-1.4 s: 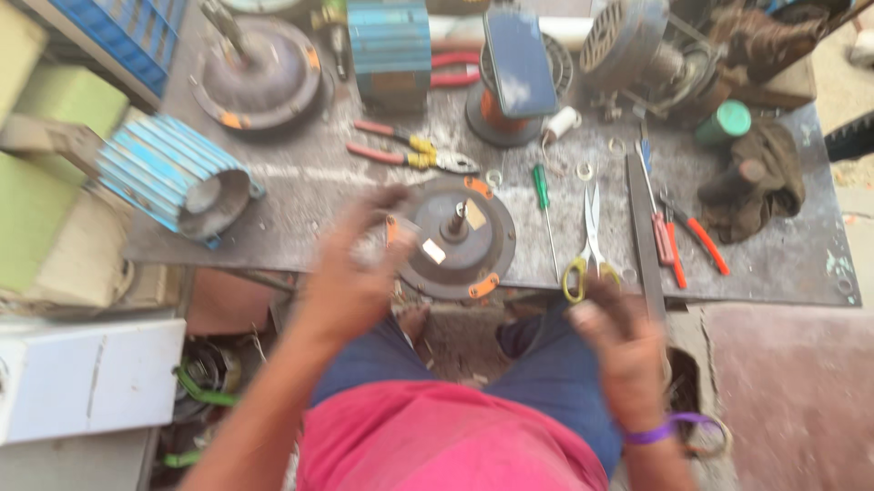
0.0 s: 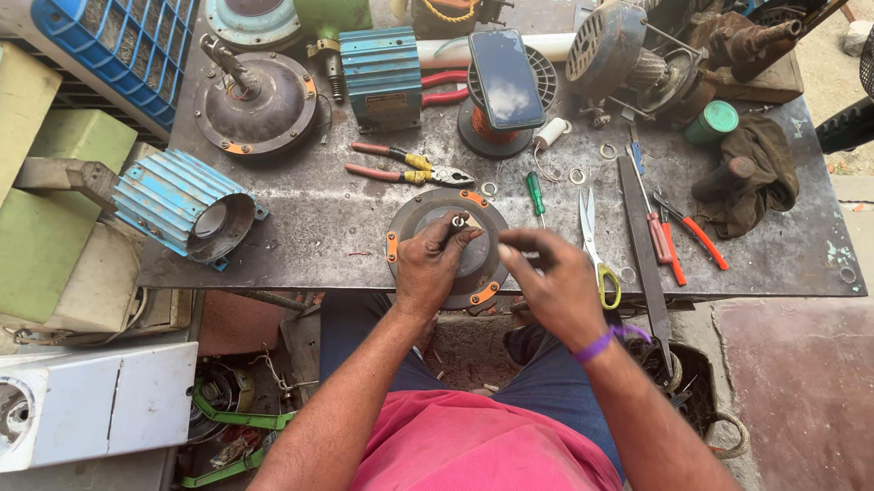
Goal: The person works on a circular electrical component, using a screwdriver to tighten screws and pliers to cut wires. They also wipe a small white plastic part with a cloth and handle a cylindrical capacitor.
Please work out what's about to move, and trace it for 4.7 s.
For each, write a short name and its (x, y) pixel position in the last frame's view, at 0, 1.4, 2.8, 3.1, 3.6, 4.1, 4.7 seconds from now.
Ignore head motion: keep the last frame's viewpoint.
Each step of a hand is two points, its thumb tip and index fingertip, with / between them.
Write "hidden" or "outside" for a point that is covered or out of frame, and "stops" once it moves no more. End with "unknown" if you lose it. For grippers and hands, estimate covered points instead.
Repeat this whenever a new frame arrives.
left hand: (475, 235)/(465, 217) (452, 227)/(446, 204) (452, 211)/(455, 197) (455, 214)/(454, 202) (455, 232)/(455, 205) (445, 222)/(453, 205) (446, 226)/(450, 206)
right hand: (504, 252)/(504, 238) (458, 209)/(462, 208) (463, 208)/(464, 205) (465, 210)/(472, 210) (460, 214)/(460, 206) (466, 213)/(464, 217) (451, 222)/(459, 214)

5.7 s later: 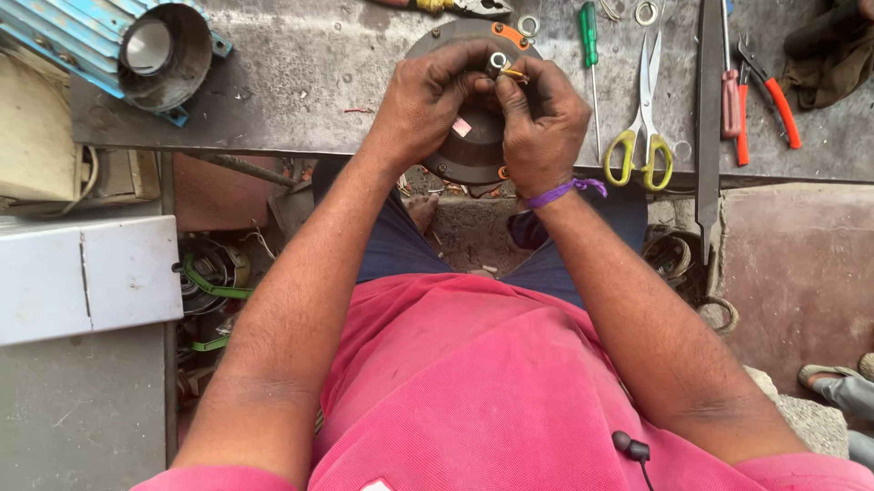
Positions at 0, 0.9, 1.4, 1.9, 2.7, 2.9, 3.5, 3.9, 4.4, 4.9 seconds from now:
thin coloured lead wires with white sleeve: (513, 75) (513, 78) (509, 79) hidden hidden hidden hidden (484, 111) (483, 108) (494, 108)
left hand: (481, 77)/(495, 50) (487, 77)/(500, 49) (481, 80)/(493, 48) (477, 83)/(490, 54) (472, 93)/(493, 57) (468, 99)/(492, 57) (476, 104)/(498, 55) (459, 106)/(494, 53) (465, 111)/(488, 54) (460, 116)/(486, 54)
right hand: (503, 74)/(506, 71) (500, 75)/(509, 69) (498, 83)/(507, 76) (498, 101)/(494, 94) (504, 114)/(500, 102) (503, 119)/(499, 104) (495, 129)/(494, 124) (493, 142)/(499, 138) (477, 118)/(491, 105) (500, 115)/(492, 98)

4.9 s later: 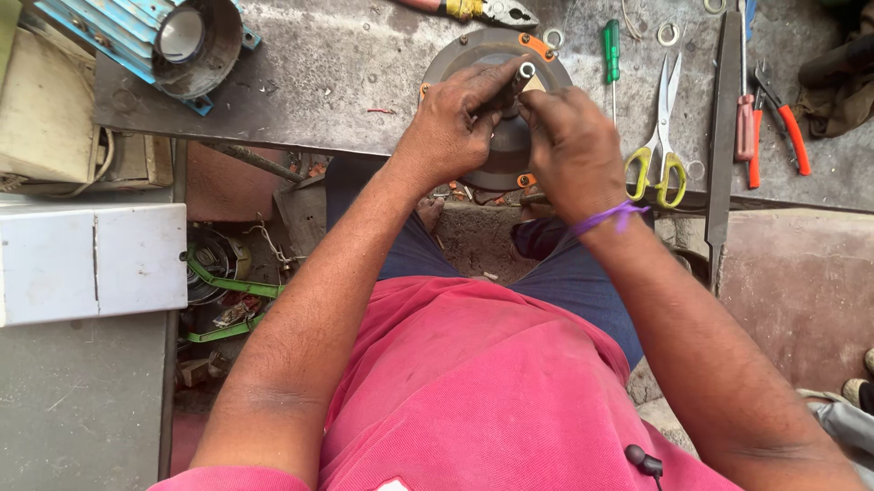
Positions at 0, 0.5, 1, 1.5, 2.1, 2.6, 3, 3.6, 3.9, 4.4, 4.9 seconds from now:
thin coloured lead wires with white sleeve: (530, 109) (541, 110) (551, 110) (544, 105) (545, 115) (535, 117) (550, 123) (544, 110) (527, 108) (518, 115) (521, 115)
left hand: (493, 115)/(527, 54) (517, 113)/(537, 90) (512, 104)/(542, 86) (510, 102)/(536, 82) (520, 103)/(515, 67) (514, 105)/(508, 96) (530, 132)/(558, 109) (532, 109)/(539, 94) (509, 108)/(511, 112) (510, 117)/(506, 116) (503, 141)/(505, 124)
right hand: (534, 116)/(528, 99) (542, 118)/(551, 112) (552, 118)/(567, 98) (549, 115)/(559, 104) (540, 134)/(569, 104) (538, 135)/(558, 122) (556, 127)/(612, 86) (562, 120)/(613, 100) (554, 120)/(581, 98) (536, 120)/(536, 107) (550, 99)/(536, 96)

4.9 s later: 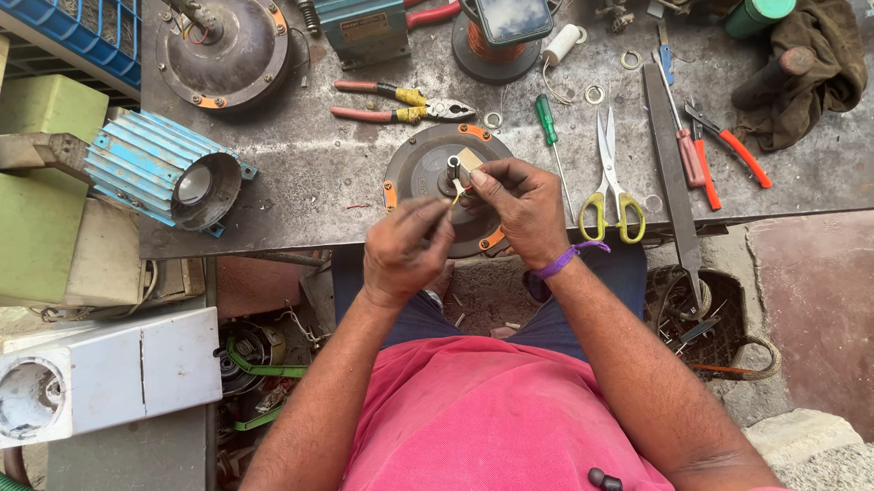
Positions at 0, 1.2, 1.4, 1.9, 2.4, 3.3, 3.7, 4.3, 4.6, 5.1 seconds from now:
thin coloured lead wires with white sleeve: (459, 192) hidden hidden hidden (538, 195) (495, 204) (497, 201) (500, 198) (494, 205) (498, 207)
left hand: (449, 216)/(446, 203) (465, 223)/(461, 189) (454, 219)/(455, 197) (448, 212)/(450, 201) (520, 203)/(530, 192) (479, 211)/(498, 199) (468, 211)/(493, 201) (477, 210)/(496, 202) (479, 211)/(494, 202) (485, 211)/(497, 200)
right hand: (478, 176)/(470, 174) (489, 206)/(470, 184) (439, 237)/(434, 216) (413, 252)/(410, 239) (558, 206)/(556, 182) (506, 203)/(511, 201) (518, 221)/(517, 199) (512, 221)/(518, 204) (506, 213)/(506, 215) (515, 216)/(513, 202)

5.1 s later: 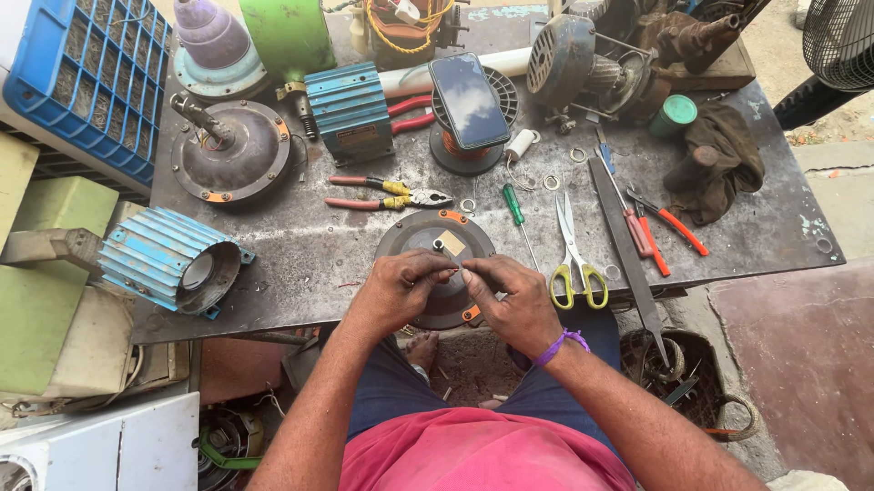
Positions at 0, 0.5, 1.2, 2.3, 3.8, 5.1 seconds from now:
thin coloured lead wires with white sleeve: (455, 270) (455, 264) (456, 265) (448, 271) (438, 271) (434, 271)
left hand: (444, 274)/(454, 264) (448, 274)/(456, 262) (450, 274)/(458, 263) (444, 270)/(439, 229) (438, 287)/(430, 282) (427, 269)/(435, 287)
right hand: (469, 276)/(468, 265) (461, 271)/(465, 258) (466, 265)/(461, 265) (464, 278)/(465, 285) (456, 274)/(453, 283) (439, 303)/(443, 276)

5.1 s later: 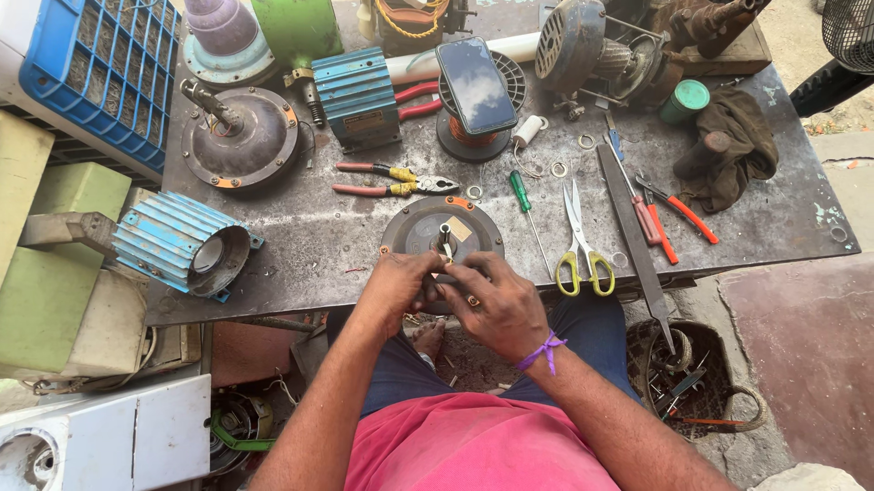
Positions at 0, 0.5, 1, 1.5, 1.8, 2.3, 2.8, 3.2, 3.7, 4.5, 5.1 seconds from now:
left hand: (438, 257)/(445, 275) (444, 260)/(449, 277) (447, 253)/(456, 268) (455, 257)/(457, 265) (454, 256)/(456, 259) (458, 257)/(460, 260) (459, 259)/(460, 260) (456, 257)/(457, 260) (457, 257)/(459, 262) (448, 260)/(452, 262) (438, 264)/(439, 267)
right hand: (449, 291)/(454, 264) (455, 273)/(459, 264) (483, 254)/(479, 256) (470, 265)/(471, 262) (495, 243)/(489, 250) (490, 254)/(482, 264) (474, 272)/(480, 261) (483, 260)/(479, 279) (477, 263)/(478, 263) (469, 266)/(476, 259) (535, 172)/(541, 176)

